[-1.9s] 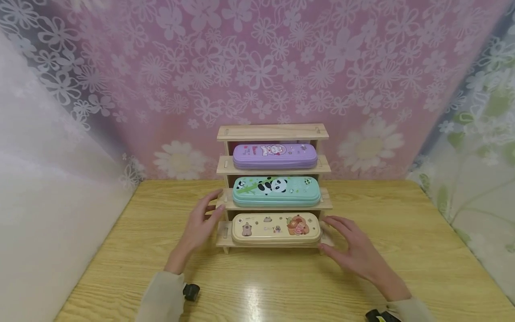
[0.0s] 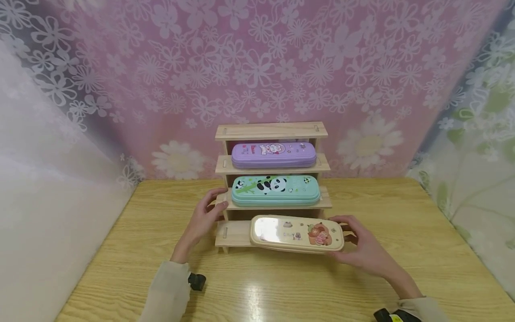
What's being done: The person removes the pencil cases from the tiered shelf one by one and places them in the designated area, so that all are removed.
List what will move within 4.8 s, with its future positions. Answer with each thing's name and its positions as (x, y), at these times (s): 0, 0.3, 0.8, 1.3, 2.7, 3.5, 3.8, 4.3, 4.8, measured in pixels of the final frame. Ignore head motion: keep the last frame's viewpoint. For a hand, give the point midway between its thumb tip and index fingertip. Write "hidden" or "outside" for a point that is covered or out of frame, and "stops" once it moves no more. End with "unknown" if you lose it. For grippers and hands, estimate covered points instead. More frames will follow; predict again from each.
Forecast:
cream pencil case with bear pictures: (297, 233) (305, 234) (327, 235) (354, 236) (372, 206) (357, 208) (353, 211) stops
right hand: (332, 235) (340, 236) (364, 238) (397, 240) (397, 218) (374, 225) (368, 231) (368, 232) (368, 215)

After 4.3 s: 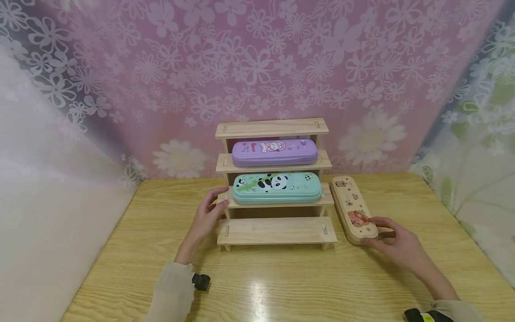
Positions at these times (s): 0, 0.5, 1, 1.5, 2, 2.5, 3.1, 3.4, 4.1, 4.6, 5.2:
mint green panda pencil case: (277, 187) (277, 187) (277, 187) (277, 187) (277, 187) (278, 191) (286, 195) (293, 198) (323, 198) (360, 194) (398, 187)
right hand: (370, 229) (370, 211) (346, 199) (325, 190) (317, 187) (318, 192) (324, 205) (330, 208) (360, 215) (398, 216) (425, 215)

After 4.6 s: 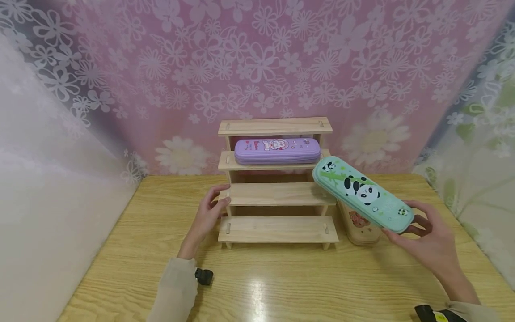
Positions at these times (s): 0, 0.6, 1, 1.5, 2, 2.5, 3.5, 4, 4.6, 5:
mint green panda pencil case: (363, 194) (402, 188) (401, 198) (397, 204) (392, 208) stops
right hand: (401, 218) (428, 216) (424, 222) (421, 224) (420, 223) (392, 197) (327, 156) (314, 152) (311, 158) (308, 163)

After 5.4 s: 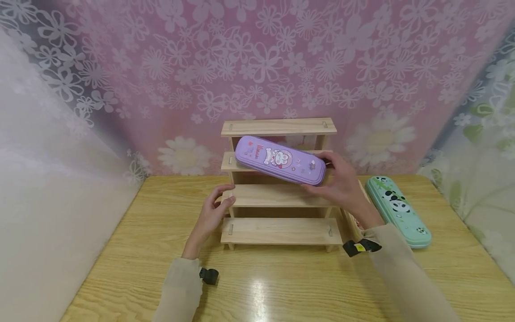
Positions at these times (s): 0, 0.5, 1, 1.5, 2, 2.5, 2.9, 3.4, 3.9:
purple cartoon pencil case: (280, 160) (296, 164) (316, 168) (340, 170) (370, 171) (402, 179) (430, 186) (443, 200) (441, 205)
right hand: (315, 172) (331, 180) (351, 186) (375, 191) (403, 195) (432, 206) (459, 212) (468, 220) (468, 223)

